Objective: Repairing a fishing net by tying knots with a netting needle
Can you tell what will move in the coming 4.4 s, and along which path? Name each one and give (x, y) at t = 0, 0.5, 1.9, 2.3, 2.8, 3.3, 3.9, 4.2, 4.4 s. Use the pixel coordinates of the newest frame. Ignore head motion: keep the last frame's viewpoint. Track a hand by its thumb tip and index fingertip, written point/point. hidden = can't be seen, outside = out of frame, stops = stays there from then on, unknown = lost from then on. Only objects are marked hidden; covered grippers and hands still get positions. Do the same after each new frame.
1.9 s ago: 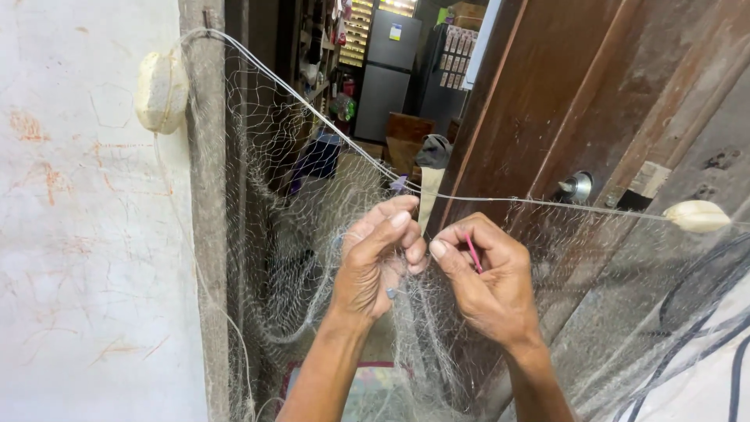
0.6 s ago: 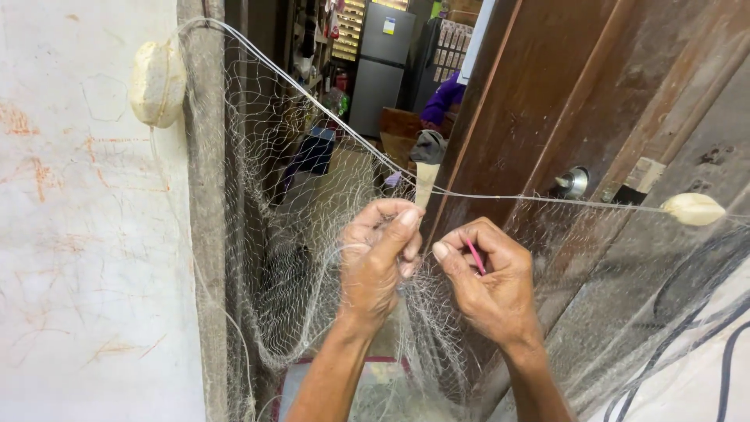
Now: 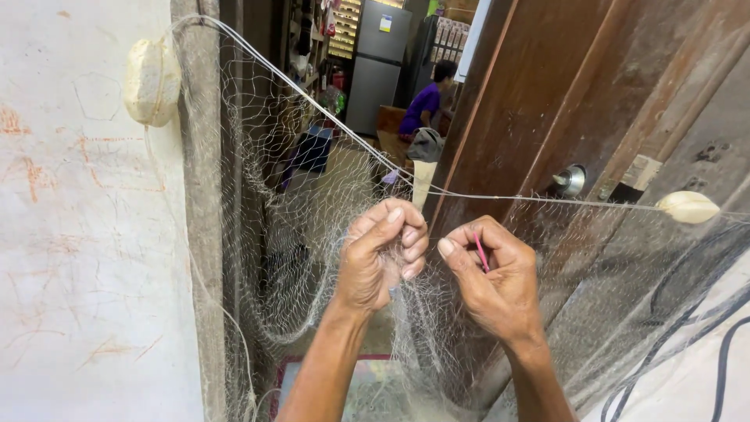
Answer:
pink netting needle: (482, 256) (463, 280) (686, 351) (644, 334) (448, 246) (478, 246) (479, 260) stops
left hand: (399, 212)/(419, 219) (427, 228)/(423, 219) (412, 215)/(420, 219) (410, 217)/(422, 219) (398, 211)/(405, 215) (407, 221)/(415, 213) (410, 218)/(422, 220) (415, 226)/(424, 223) (414, 223)/(421, 220)
right hand: (445, 240)/(445, 250) (392, 313)/(421, 234) (726, 344)/(717, 330) (675, 318)/(666, 275) (406, 246)/(404, 229) (455, 250)/(446, 248) (448, 251)/(445, 260) stops

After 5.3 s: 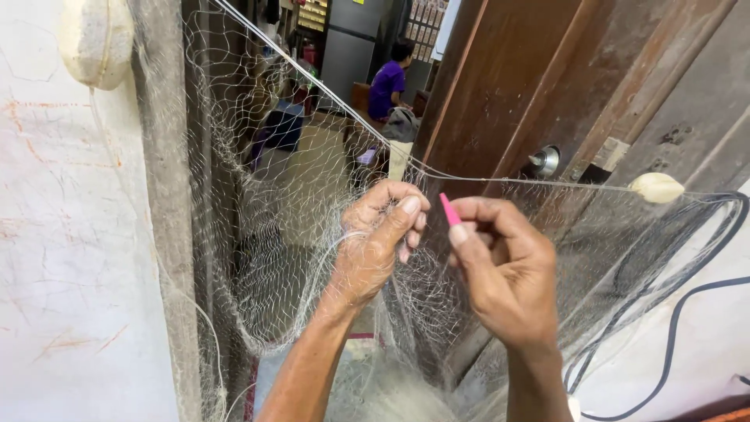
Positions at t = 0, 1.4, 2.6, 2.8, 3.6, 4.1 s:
pink netting needle: (454, 218) (436, 216) (594, 114) (701, 193) (477, 220) (519, 195)
right hand: (458, 229)/(449, 215) (439, 227)/(437, 217) (715, 65)/(692, 48) outside (430, 221)/(436, 236) (471, 187)/(479, 205)

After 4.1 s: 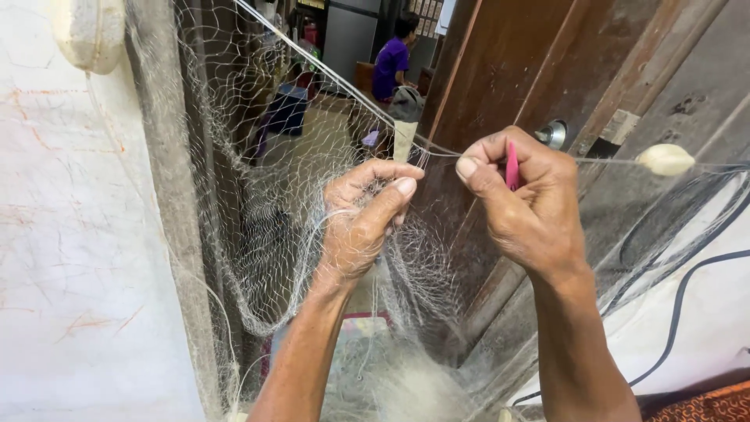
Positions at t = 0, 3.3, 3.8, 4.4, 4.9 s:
pink netting needle: (512, 169) hidden (488, 323) (483, 285) (636, 339)
nylon fishing net with floats: (398, 240) (394, 253) stops

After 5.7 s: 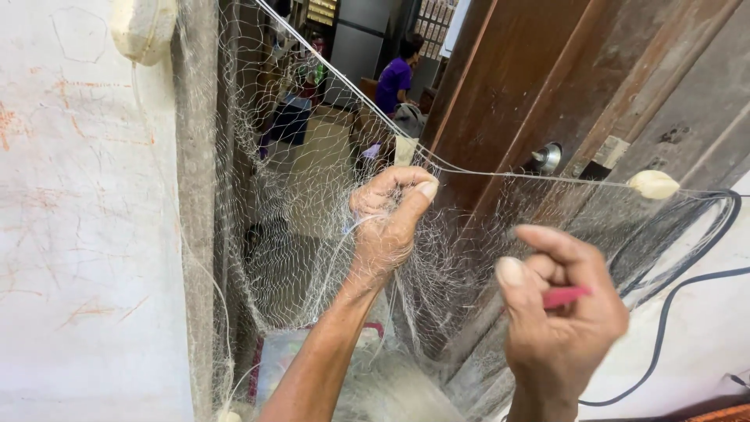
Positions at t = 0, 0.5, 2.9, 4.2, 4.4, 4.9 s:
pink netting needle: (560, 297) (474, 268) (271, 411) (501, 226) (487, 223) (469, 222)
right hand: (508, 261)/(524, 237) (408, 258)/(422, 251) (300, 402)/(300, 388) (494, 222)/(489, 219) (472, 215)/(478, 215) (454, 212)/(459, 213)

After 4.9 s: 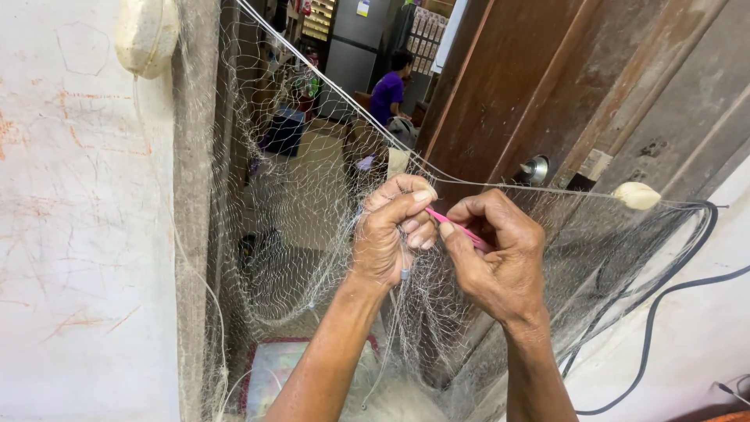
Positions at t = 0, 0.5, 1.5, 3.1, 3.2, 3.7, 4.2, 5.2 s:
pink netting needle: (459, 230) (450, 222) (438, 213) hidden hidden hidden (682, 307) (489, 224)
left hand: (425, 195)/(433, 188) (427, 195)/(435, 188) (428, 198)/(440, 191) (422, 199)/(427, 194) (422, 199)/(426, 193) (419, 198)/(423, 192) (423, 198)/(425, 198) (427, 199)/(430, 204)
right hand: (445, 220)/(449, 221) (447, 218)/(455, 216) (425, 203)/(427, 189) unknown

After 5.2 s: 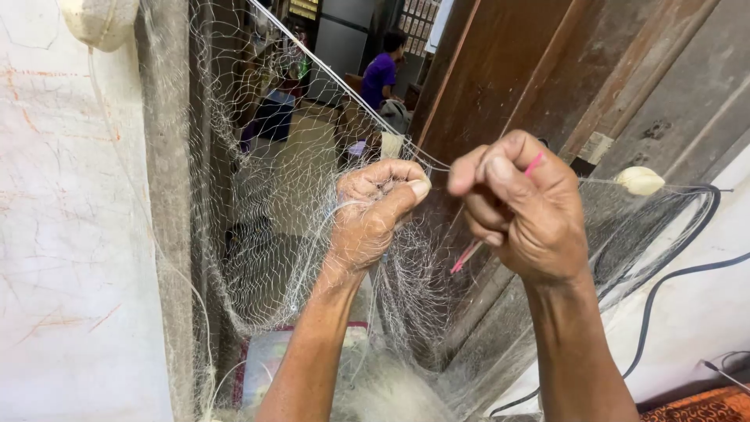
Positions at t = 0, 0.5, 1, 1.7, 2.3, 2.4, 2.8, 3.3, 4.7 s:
pink netting needle: (497, 216) (491, 189) (499, 177) (512, 177) (506, 205) (505, 209) (505, 203) (507, 197) (478, 203)
right hand: (495, 160)/(491, 178) (447, 193)/(455, 208) (446, 172)/(451, 183) (459, 165)/(464, 177) (461, 193)/(467, 205) (459, 197)/(467, 209) (452, 194)/(465, 205) (461, 179)/(469, 191) (426, 203)/(439, 230)

